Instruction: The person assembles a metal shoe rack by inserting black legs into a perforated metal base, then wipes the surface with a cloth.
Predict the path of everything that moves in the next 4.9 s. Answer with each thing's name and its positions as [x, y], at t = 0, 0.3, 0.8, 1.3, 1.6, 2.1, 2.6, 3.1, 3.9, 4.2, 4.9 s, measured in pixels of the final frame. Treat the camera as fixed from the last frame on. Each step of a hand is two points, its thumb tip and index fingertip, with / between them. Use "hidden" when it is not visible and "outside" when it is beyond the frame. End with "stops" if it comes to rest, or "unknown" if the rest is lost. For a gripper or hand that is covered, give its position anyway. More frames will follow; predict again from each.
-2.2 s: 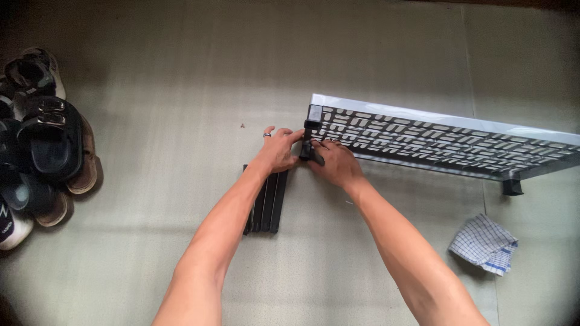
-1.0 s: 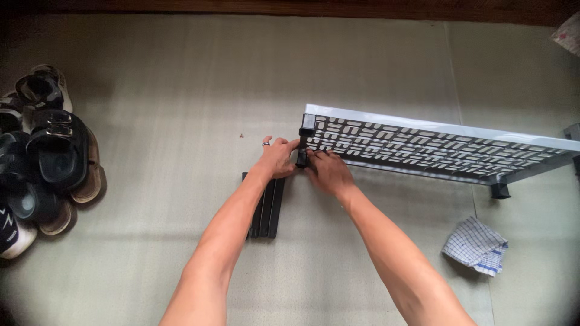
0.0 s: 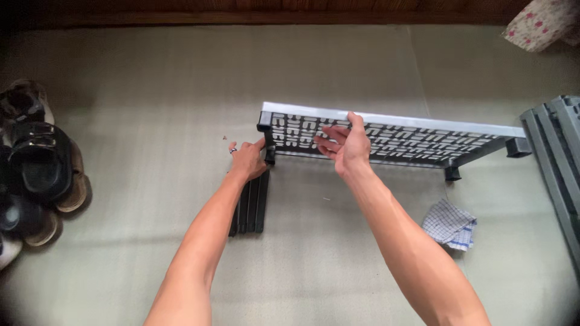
grey perforated rack shelf: [381, 139] [384, 144] [388, 151] [382, 148] [372, 135] [363, 136] [333, 132] [330, 136] [335, 139] stops
black square tube leg: [236, 203] [236, 203] [236, 203] [236, 203] [236, 203] [236, 203] [236, 203] [236, 203] [236, 203] [237, 210] [306, 186]
left hand: [261, 162]/[268, 138] [262, 161]/[259, 152] [319, 115]/[324, 127] [307, 120]/[311, 124] [298, 123]/[302, 123] [295, 144]/[297, 139] [271, 149]/[265, 146] [274, 156]/[276, 161] [243, 193]/[237, 191] [250, 197]/[240, 197] [303, 168]/[306, 166]
right hand: [352, 114]/[334, 127] [351, 119]/[335, 131] [353, 123]/[343, 133] [364, 121]/[359, 129] [353, 125]/[352, 126] [339, 150]/[336, 146] [327, 155]/[322, 161] [323, 162]/[323, 169] [276, 196]/[279, 194] [266, 199]/[266, 193] [327, 163]/[326, 159]

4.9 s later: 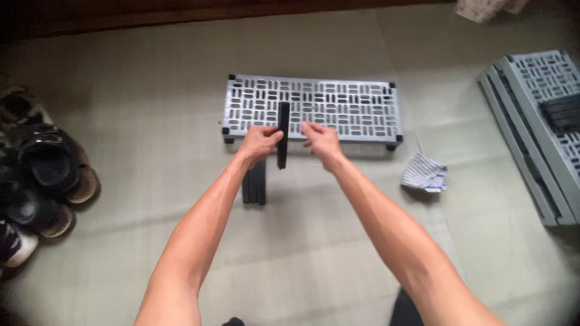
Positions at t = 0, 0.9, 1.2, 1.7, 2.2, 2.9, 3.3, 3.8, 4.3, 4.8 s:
black square tube leg: [283, 135] [369, 97] [394, 95] [409, 89] [391, 98] [383, 102] [382, 103] [383, 103] [382, 99] [378, 102]
left hand: [282, 132]/[284, 132] [315, 122]/[324, 113] [338, 125]/[343, 118] [339, 133]/[352, 117] [347, 123]/[348, 110] [352, 124]/[349, 116] [350, 126]/[347, 119] [351, 126]/[351, 119] [363, 123]/[366, 117] [360, 124]/[365, 117]
right hand: [303, 124]/[302, 124] [359, 115]/[357, 113] [379, 112]/[380, 108] [391, 107]/[390, 103] [378, 115]/[376, 109] [376, 120]/[375, 116] [375, 120]/[373, 115] stops

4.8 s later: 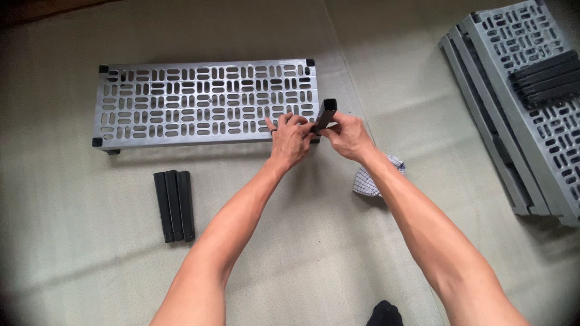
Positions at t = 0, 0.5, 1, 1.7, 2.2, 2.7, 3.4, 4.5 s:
black square tube leg: [324, 116] [323, 116] [326, 116] [323, 117] [323, 118] [322, 119] [376, 151] [376, 151]
left hand: [311, 136]/[316, 127] [300, 139]/[296, 119] [302, 139]/[298, 119] [315, 104]/[301, 103] [314, 107]/[300, 106] [319, 101]/[314, 107] [315, 100]/[305, 112] [170, 197]/[164, 192]
right hand: [324, 131]/[320, 124] [307, 120]/[317, 124] [313, 120]/[318, 128] [344, 107]/[335, 102] [336, 108]/[330, 102] [333, 116]/[328, 105] [330, 106]/[338, 88] [210, 184]/[206, 170]

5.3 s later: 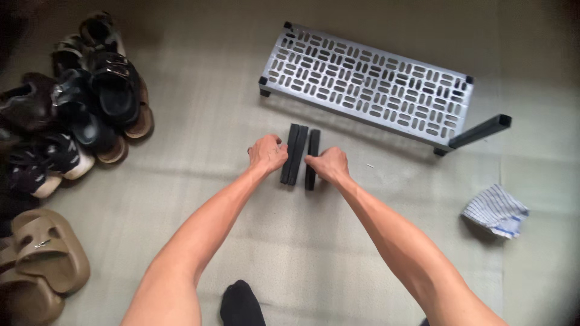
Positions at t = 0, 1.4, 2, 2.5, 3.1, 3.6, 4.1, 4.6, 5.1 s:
grey perforated rack shelf: [366, 85] [411, 99] [443, 99] stops
black square tube leg: [312, 159] [288, 101] [328, 88] [336, 91] stops
left hand: [285, 146]/[279, 143] [288, 95]/[287, 105] [328, 93]/[329, 81] [333, 94]/[340, 81] [333, 96]/[342, 85] [333, 99]/[344, 84] [332, 100]/[342, 84] [343, 103]/[342, 89] [337, 105]/[337, 93]
right hand: [308, 160]/[319, 171] [370, 121]/[363, 123] [362, 120]/[363, 121] [338, 115]/[340, 102] [334, 115]/[337, 105] [333, 114]/[335, 107] [334, 115]/[334, 107] [333, 112]/[328, 111] [344, 107]/[333, 98]

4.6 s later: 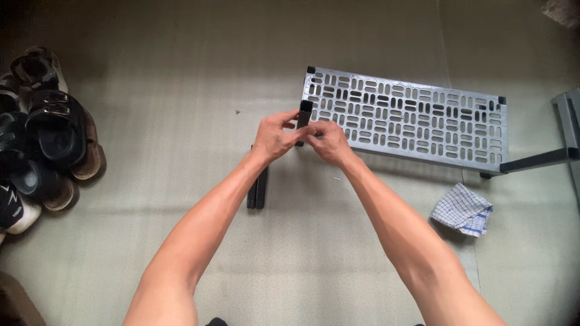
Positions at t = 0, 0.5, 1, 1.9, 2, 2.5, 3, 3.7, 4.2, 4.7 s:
black square tube leg: [304, 119] [303, 116] [304, 117] [303, 117] [303, 117] [303, 118] [304, 119] [309, 118] [306, 119] [311, 136]
left hand: [310, 128]/[307, 112] [304, 129]/[304, 116] [296, 132]/[299, 126] [298, 103]/[300, 108] [297, 103]/[301, 108] [297, 102]/[297, 105] [300, 102]/[302, 105] [300, 139]/[302, 129] [302, 135]/[302, 124] [279, 141]/[279, 136]
right hand: [302, 136]/[297, 134] [313, 127]/[302, 119] [311, 113]/[306, 121] [314, 105]/[312, 104] [312, 107]/[310, 105] [312, 106]/[309, 103] [316, 100]/[303, 100] [295, 67]/[305, 86] [293, 85]/[307, 97] [294, 89]/[303, 87]

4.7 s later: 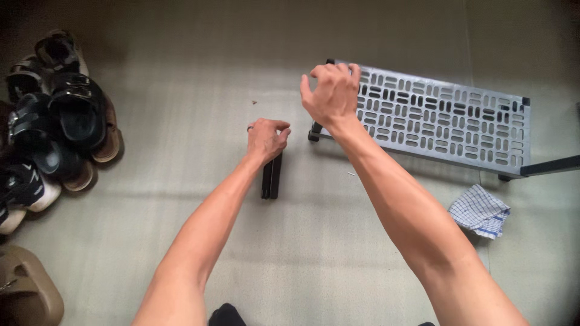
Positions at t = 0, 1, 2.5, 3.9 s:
grey perforated rack shelf: [423, 116] [423, 116] [418, 117] [435, 108]
black square tube leg: [275, 172] [272, 173] [282, 163] [327, 162]
left hand: [288, 131]/[288, 126] [270, 167]/[265, 169] [280, 136]/[279, 142] [321, 140]/[318, 135]
right hand: [306, 78]/[314, 77] [276, 162]/[287, 164] [338, 136]/[343, 138] [339, 152]/[344, 141]

